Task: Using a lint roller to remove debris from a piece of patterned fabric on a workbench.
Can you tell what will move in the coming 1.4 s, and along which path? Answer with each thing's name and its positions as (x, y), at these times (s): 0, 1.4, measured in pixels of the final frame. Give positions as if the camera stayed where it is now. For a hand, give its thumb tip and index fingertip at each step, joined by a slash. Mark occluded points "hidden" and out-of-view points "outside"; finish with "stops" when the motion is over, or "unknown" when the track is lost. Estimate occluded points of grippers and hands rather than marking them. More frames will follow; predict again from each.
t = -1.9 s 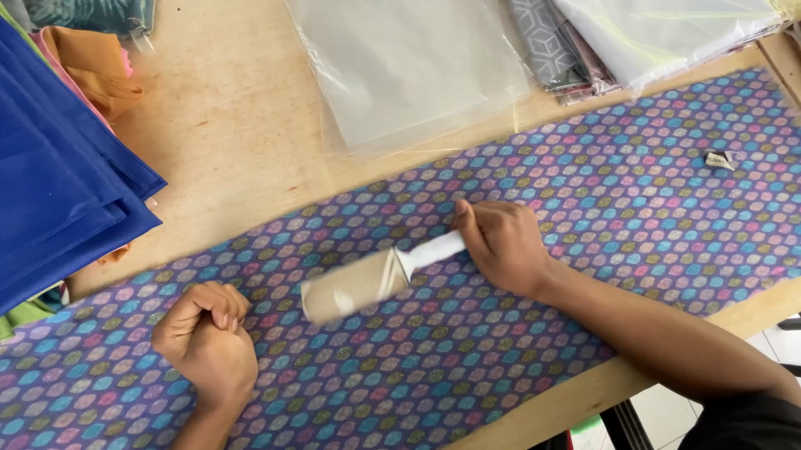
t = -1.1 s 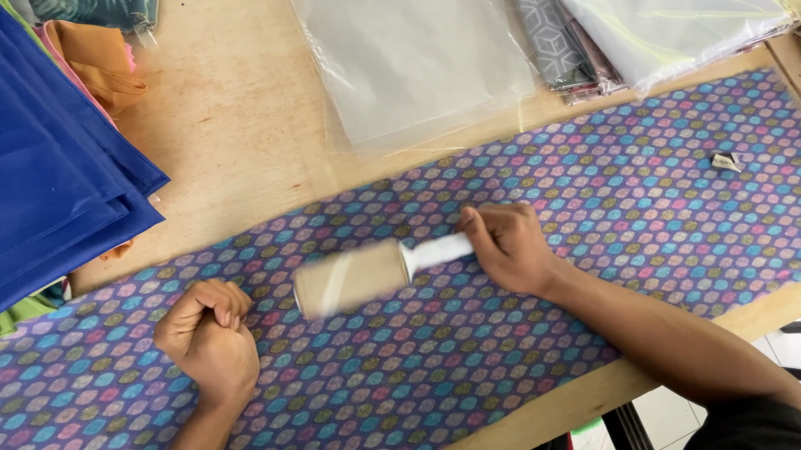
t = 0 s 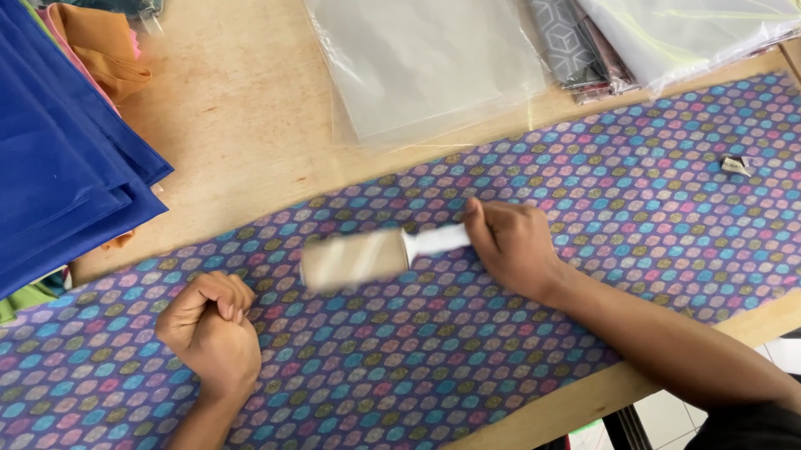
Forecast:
lint roller with white handle: (386, 252) (573, 213)
left hand: (237, 306)/(232, 320) (254, 295)/(261, 301)
right hand: (466, 209)/(474, 242) (631, 271)/(637, 255)

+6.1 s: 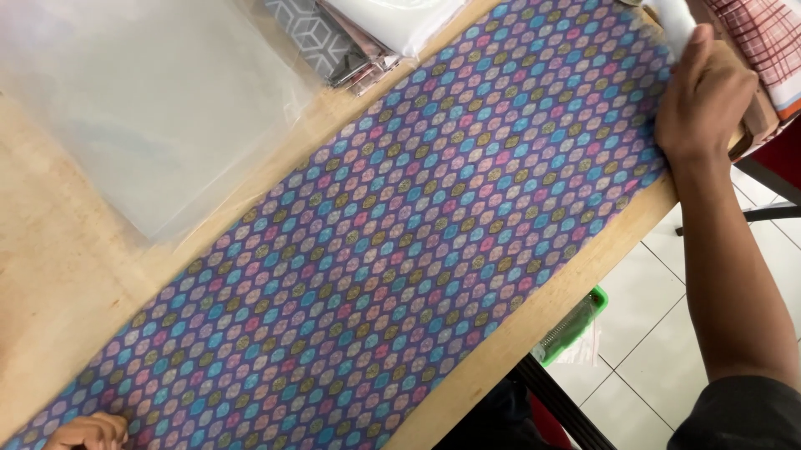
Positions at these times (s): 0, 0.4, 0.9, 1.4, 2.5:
lint roller with white handle: (673, 18) (674, 10) (576, 44) (573, 38) outside
right hand: (697, 37)/(682, 88) (666, 36)/(678, 54) (629, 76)/(651, 103) (624, 67)/(651, 91) (663, 39)/(683, 90)

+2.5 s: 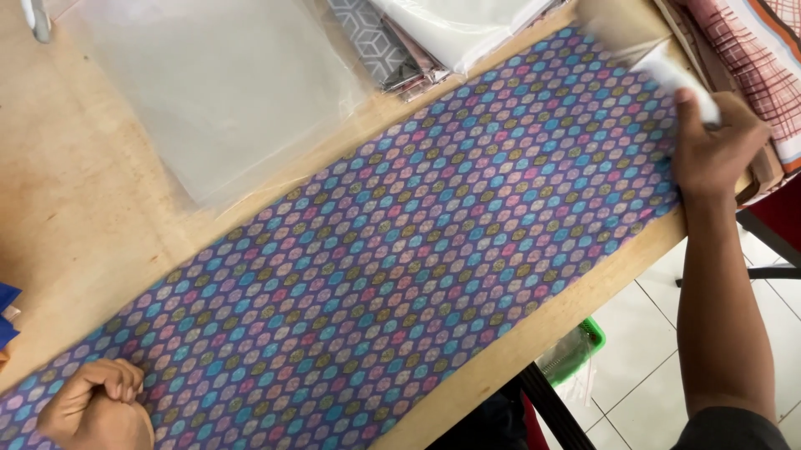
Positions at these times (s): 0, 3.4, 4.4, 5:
lint roller with white handle: (641, 48) (604, 263) (484, 361) (486, 333)
left hand: (118, 385)/(121, 398) (70, 375)/(82, 382) (130, 391)/(131, 401) (116, 401)/(112, 410)
right hand: (680, 85)/(695, 131) (664, 316)/(666, 328) (548, 432)/(554, 448) (525, 423)/outside

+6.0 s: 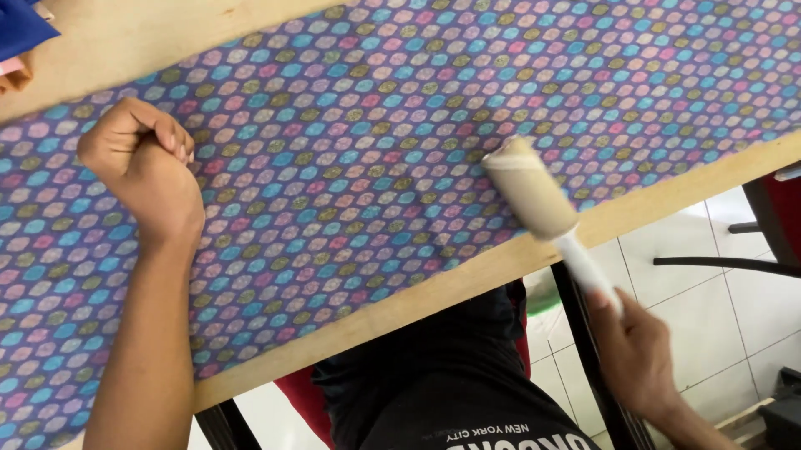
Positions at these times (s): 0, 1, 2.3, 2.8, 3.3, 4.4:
lint roller with white handle: (548, 219) (606, 225) (341, 278) (273, 303) (373, 285) (111, 389)
left hand: (165, 144)/(180, 146) (170, 149)/(182, 152) (357, 353)/(335, 336) (309, 355)/(274, 368) (375, 351)/(348, 356) (164, 436)/outside
right hand: (599, 294)/(609, 335) (637, 310)/(664, 327) (465, 283)/(454, 277) (488, 149)/(499, 161) (491, 148)/(499, 164) (507, 149)/(513, 163)

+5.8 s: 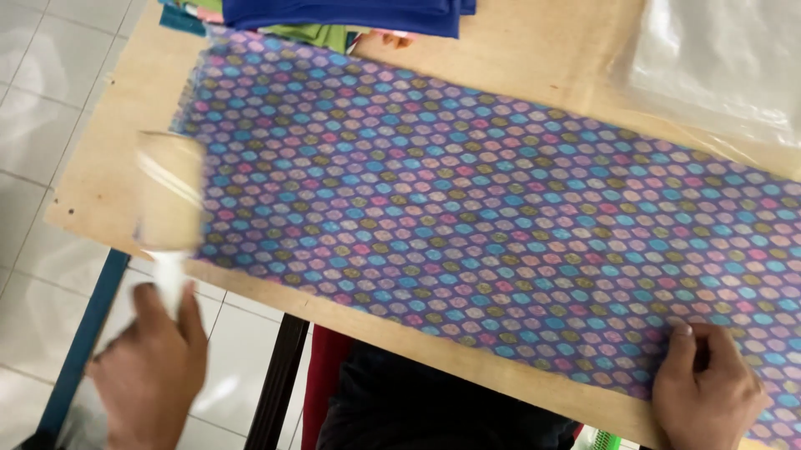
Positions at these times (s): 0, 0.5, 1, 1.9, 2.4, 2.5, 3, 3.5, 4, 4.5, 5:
lint roller with white handle: (169, 228) (236, 229) (241, 216) (234, 134) (230, 147) (157, 132) (194, 132) (593, 265) (799, 202) (615, 147) (553, 197)
left hand: (190, 289)/(154, 308) (236, 287)/(206, 289) (238, 278)/(204, 284) (232, 186)/(199, 187) (225, 204)/(191, 211) (172, 188)/(139, 203) (210, 182)/(173, 189) (549, 348)/(565, 319) (499, 79)/(485, 120) (443, 27)/(440, 58) (441, 25)/(442, 56)
right hand: (687, 322)/(682, 340) (683, 324)/(678, 338) (684, 325)/(678, 335) (677, 312)/(677, 336) (679, 316)/(680, 338) (681, 318)/(680, 338) (679, 325)/(676, 336) (577, 392)/(541, 321) (715, 232)/(706, 229) (628, 195)/(657, 160) (588, 231)/(598, 200)

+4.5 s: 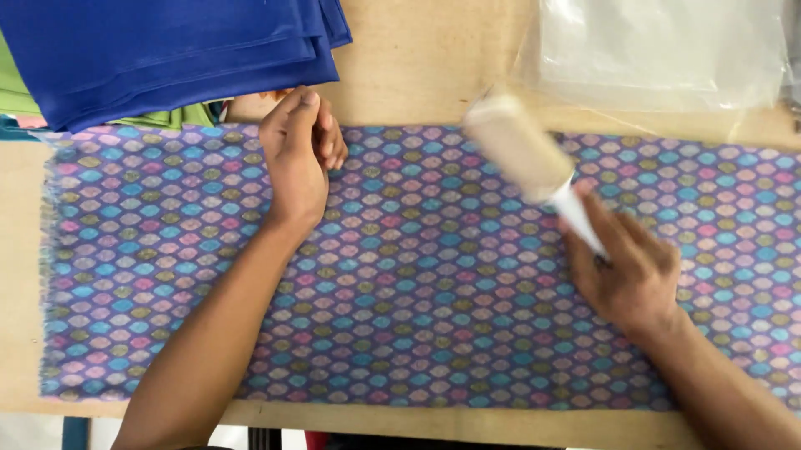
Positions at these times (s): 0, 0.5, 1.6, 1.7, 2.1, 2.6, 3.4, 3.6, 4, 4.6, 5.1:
lint roller with white handle: (541, 176) (490, 241) (575, 158) (567, 177) (549, 197) (538, 217) (563, 179) (522, 246) (536, 219) (505, 277) (518, 252)
left hand: (313, 95)/(321, 131) (310, 95)/(322, 130) (308, 100)/(322, 136) (311, 99)/(322, 135) (318, 96)/(330, 130) (321, 101)/(330, 133) (326, 100)/(335, 137) (324, 101)/(336, 137) (326, 100)/(337, 136) (325, 103)/(334, 138) (343, 127)/(329, 181)
right hand: (566, 223)/(586, 190) (535, 269)/(536, 243) (607, 211)/(617, 177) (615, 224)/(609, 190) (620, 221)/(608, 226) (633, 226)/(616, 255) (650, 211)/(631, 239) (631, 240)/(606, 263) (640, 236)/(611, 254) (598, 246)/(594, 273) (614, 231)/(598, 260)

